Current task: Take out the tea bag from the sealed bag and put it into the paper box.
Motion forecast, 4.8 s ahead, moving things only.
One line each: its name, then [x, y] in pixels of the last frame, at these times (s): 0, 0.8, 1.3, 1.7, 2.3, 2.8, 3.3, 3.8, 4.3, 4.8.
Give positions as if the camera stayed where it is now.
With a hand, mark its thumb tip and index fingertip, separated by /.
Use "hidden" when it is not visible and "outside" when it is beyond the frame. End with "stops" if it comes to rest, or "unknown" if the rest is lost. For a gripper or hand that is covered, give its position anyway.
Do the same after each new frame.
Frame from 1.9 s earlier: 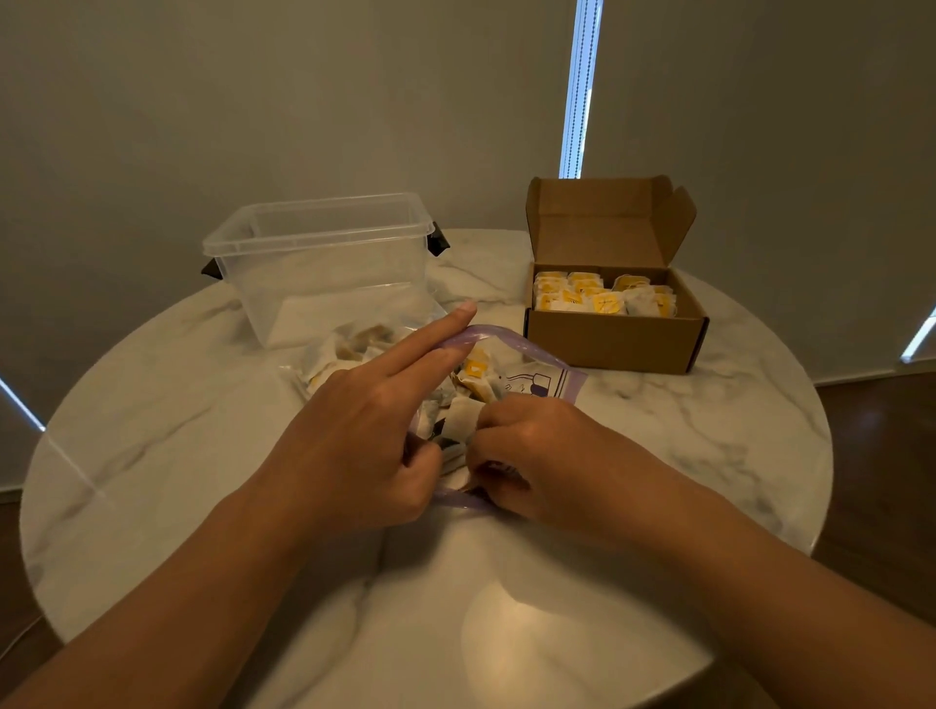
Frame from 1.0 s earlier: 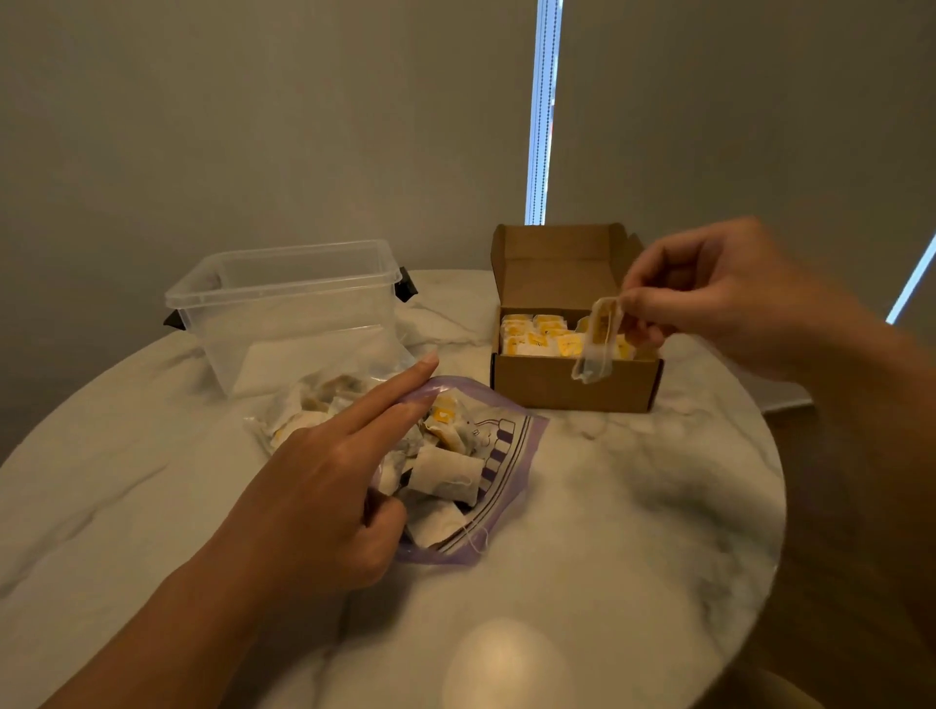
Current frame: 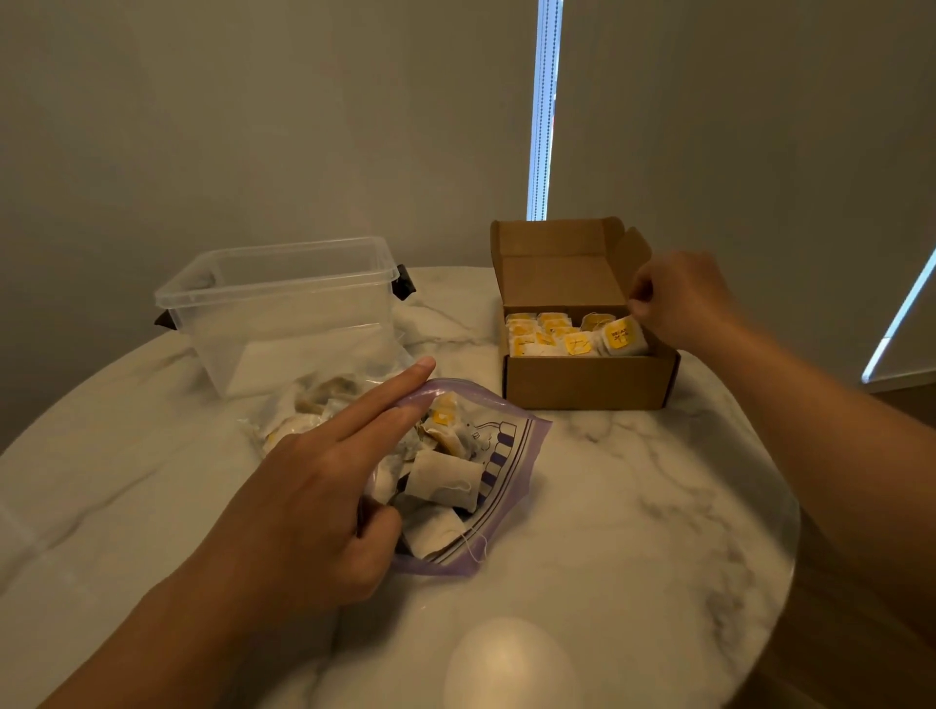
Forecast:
clear zip bag with purple rim: [424, 460] [405, 452] [405, 455] [443, 429] [449, 439] [448, 439] [444, 441] [440, 437] [434, 429] [429, 431]
tea bag with yellow tag: [445, 479] hidden hidden [500, 410] [554, 290] [542, 331] [546, 347] stops
tea bag with yellow tag: [431, 531] [431, 531] [431, 531] [431, 531] [431, 531] [431, 531] [431, 531] [431, 531] [449, 509] [445, 480]
left hand: [389, 506]/[446, 407] [397, 488]/[441, 377] [394, 489]/[442, 378] [415, 444]/[470, 347] [417, 482]/[484, 379] [406, 470]/[477, 369] [410, 467]/[476, 370] [413, 460]/[466, 359] stops
right hand: [634, 301]/[632, 300] [398, 480]/[409, 463] [434, 460]/[424, 453] [508, 378]/[495, 371] [569, 273]/[559, 269] [555, 314]/[549, 308] [557, 322]/[558, 307] [489, 389]/[486, 386] [458, 529]/[440, 505] [463, 476]/[448, 481]

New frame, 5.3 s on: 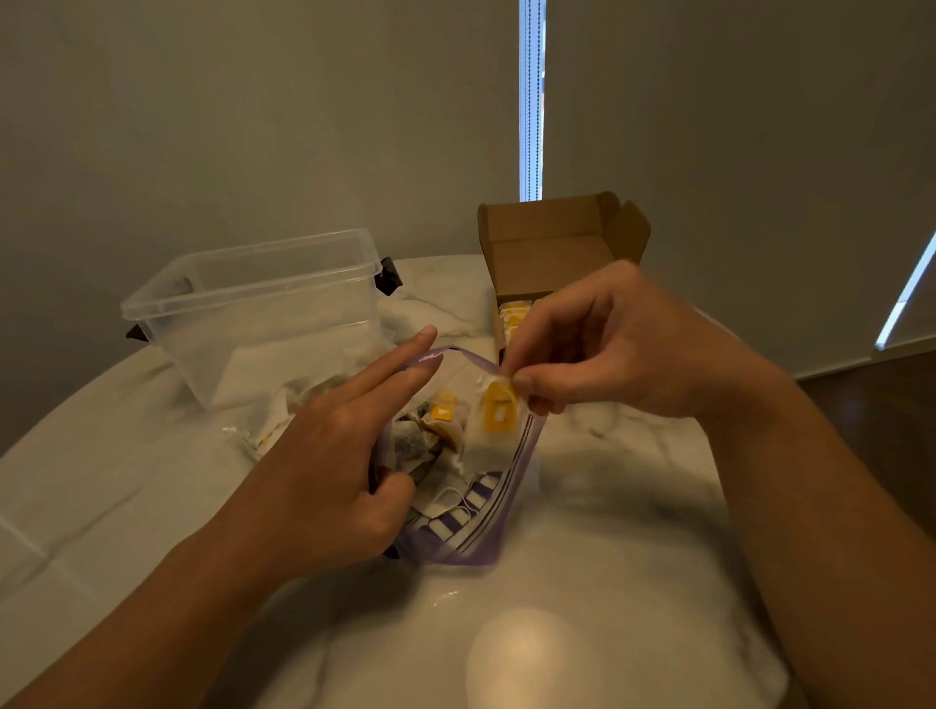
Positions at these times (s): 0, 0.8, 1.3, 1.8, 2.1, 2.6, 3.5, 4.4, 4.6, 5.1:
clear zip bag with purple rim: [431, 446] [427, 443] [429, 447] [417, 428] [415, 432] [415, 445] stops
tea bag with yellow tag: [493, 424] [538, 334] [530, 339] stops
tea bag with yellow tag: [439, 490] [439, 490] [439, 490] [445, 479] [449, 472] [455, 461] [568, 324] [574, 333] stops
right hand: [519, 380]/[507, 371] [548, 316]/[544, 315] [545, 299]/[540, 290] [431, 502]/[422, 500] [418, 489]/[414, 496] [452, 437]/[446, 436] [573, 296]/[570, 304] [428, 455]/[416, 443] [435, 447]/[418, 421] [443, 443]/[432, 427]

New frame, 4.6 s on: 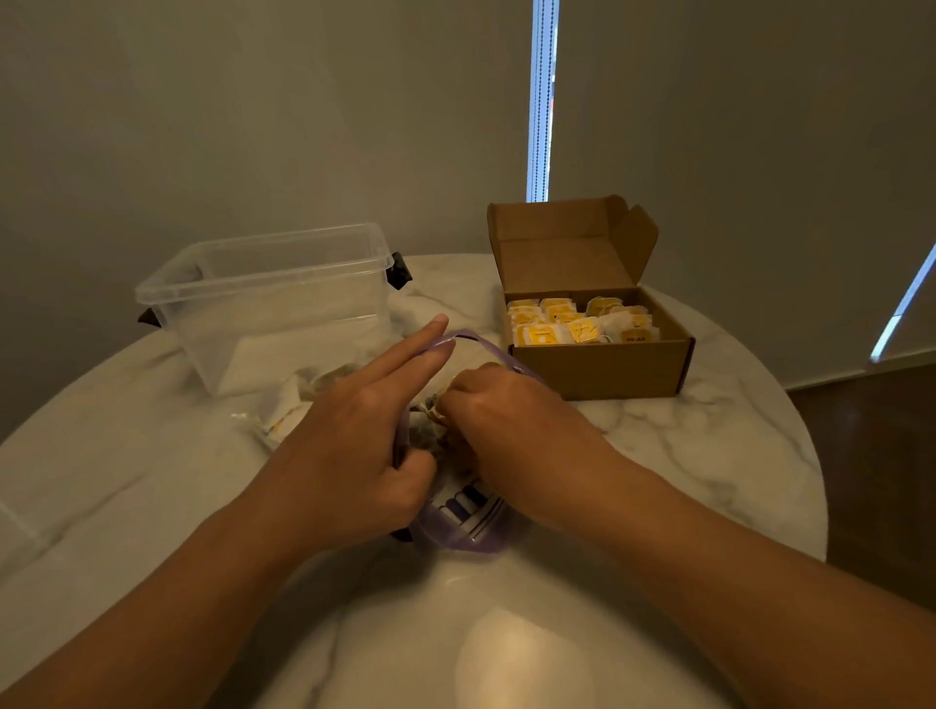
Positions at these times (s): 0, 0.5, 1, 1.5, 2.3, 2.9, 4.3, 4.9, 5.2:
tea bag with yellow tag: hidden hidden [526, 386] [596, 292] [593, 305] [590, 316] stops
tea bag with yellow tag: hidden hidden hidden hidden hidden hidden [468, 436] [543, 311] [619, 189]
tea bag with yellow tag: hidden hidden hidden hidden hidden hidden [450, 489] [541, 388] [620, 251]
left hand: [428, 453]/[469, 346] [432, 452]/[468, 351] [427, 450]/[463, 340] [420, 449]/[460, 335] [415, 445]/[453, 333] [418, 455]/[467, 339] [404, 462]/[456, 341] [405, 458]/[455, 335] [407, 466]/[462, 343]
right hand: [445, 437]/[428, 411] [453, 433]/[442, 417] [527, 372]/[520, 357] [591, 272]/[594, 265] [560, 298]/[558, 287] [457, 452]/[448, 436] [492, 426]/[477, 406] [577, 301]/[559, 285] [643, 181]/[648, 167]

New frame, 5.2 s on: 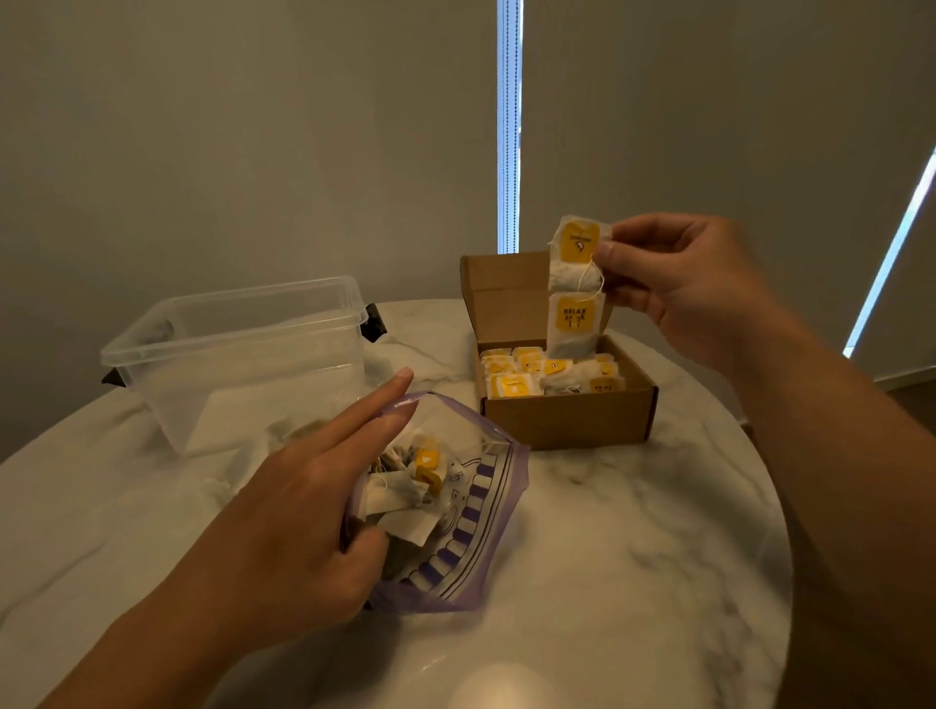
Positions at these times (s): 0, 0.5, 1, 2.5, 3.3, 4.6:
tea bag with yellow tag: [578, 253] [544, 341] [549, 352] [529, 367] stops
tea bag with yellow tag: [575, 325] [541, 377] [553, 385] stops
tea bag with yellow tag: [409, 523] [409, 523] [409, 523] [418, 511] [516, 288] hidden
left hand: [378, 532]/[433, 405] [378, 541]/[437, 412] [372, 527]/[425, 402] [373, 517]/[420, 395] [382, 515]/[420, 391] [373, 514]/[415, 390]
right hand: [598, 250]/[602, 238] [555, 337]/[557, 332] [562, 336]/[565, 330] [432, 500]/[412, 478] [532, 280]/[522, 265] [506, 324]/[502, 309]

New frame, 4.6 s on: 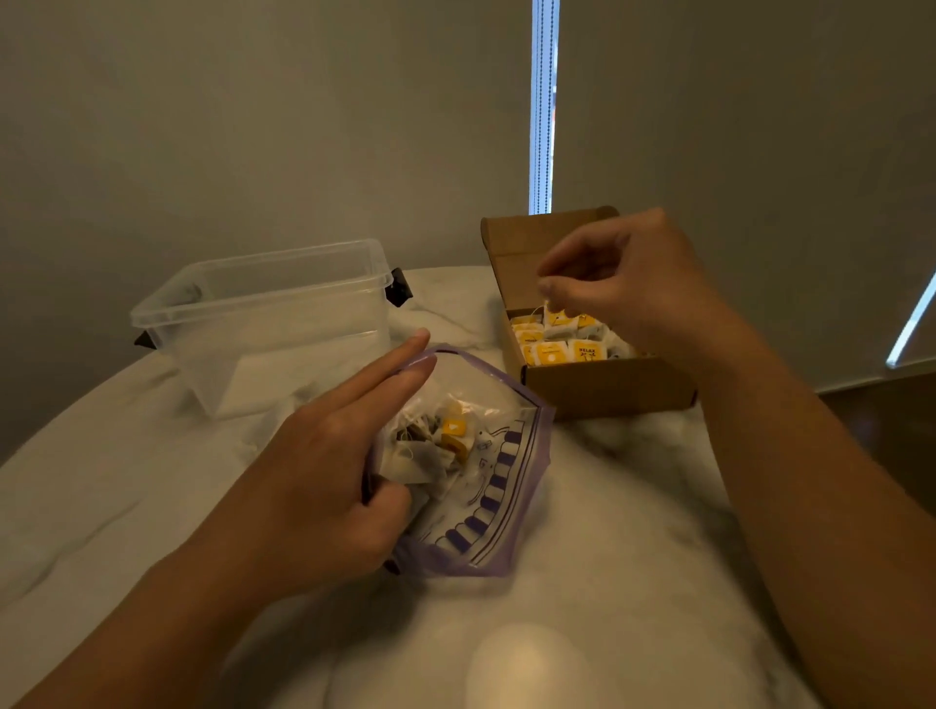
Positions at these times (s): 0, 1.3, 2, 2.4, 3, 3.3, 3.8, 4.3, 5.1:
clear zip bag with purple rim: [439, 458] [420, 450] [405, 450] [424, 456] [438, 458] [439, 461] [443, 460] [443, 459] [419, 443]
tea bag with yellow TEA tag: hidden hidden hidden [455, 482] [616, 305] [635, 314] [628, 338] stops
right hand: [540, 284]/[536, 268] [451, 466]/[428, 459] [423, 475]/[397, 463] [461, 459]/[440, 447] [636, 280]/[619, 269] [643, 293]/[640, 287] [629, 322]/[625, 316] [645, 289]/[633, 272] [395, 515]/[388, 497]

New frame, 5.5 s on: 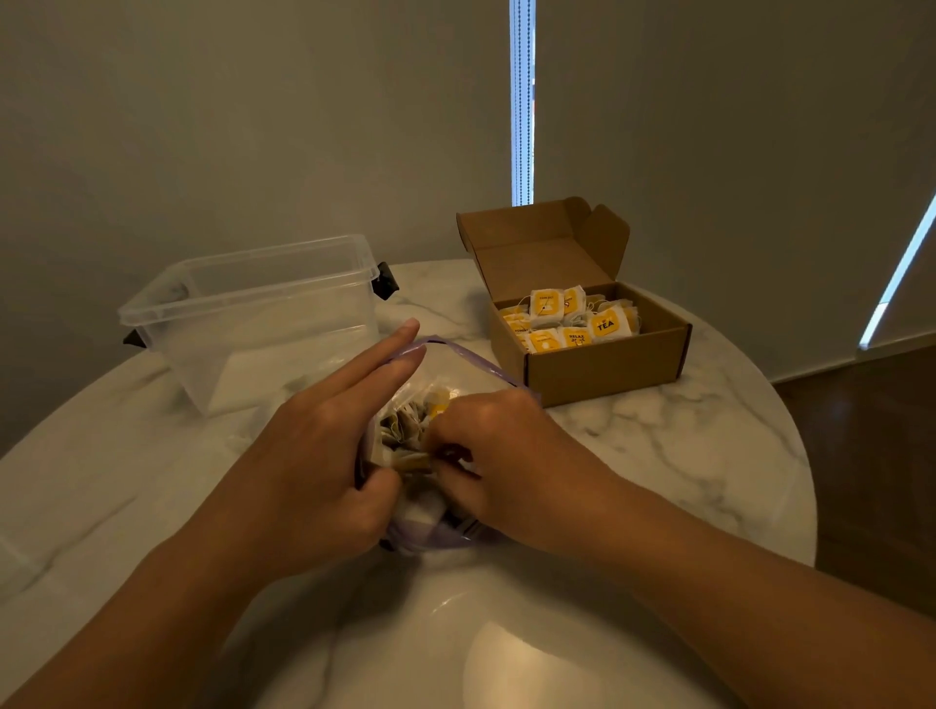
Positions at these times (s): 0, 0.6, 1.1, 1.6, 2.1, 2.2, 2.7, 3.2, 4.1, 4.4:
clear zip bag with purple rim: [409, 434] [417, 450] [385, 479] [371, 490] [376, 483] [354, 490] [371, 457] [370, 458] [404, 453] [407, 455]
tea bag with yellow tag: [414, 465] [467, 426] [593, 314] [541, 318] [541, 318] [541, 318] [541, 318] [541, 318] hidden hidden
tea bag with yellow tag: hidden hidden hidden hidden hidden hidden hidden hidden [534, 269] [554, 306]
left hand: [386, 467]/[430, 346] [384, 492]/[441, 362] [317, 512]/[402, 386] [311, 516]/[381, 392] [313, 497]/[378, 377] [320, 490]/[375, 372] [314, 496]/[374, 373] [319, 498]/[378, 372] [346, 474]/[404, 364] [356, 476]/[411, 363]
right hand: [420, 457]/[410, 452] [496, 409]/[476, 386] [617, 288]/[596, 277] [558, 278]/[554, 264] [443, 391]/[429, 370] [375, 494]/[350, 488] [331, 567]/[321, 559] [342, 560]/[318, 538] [554, 247]/[540, 232] [555, 288]/[555, 275]

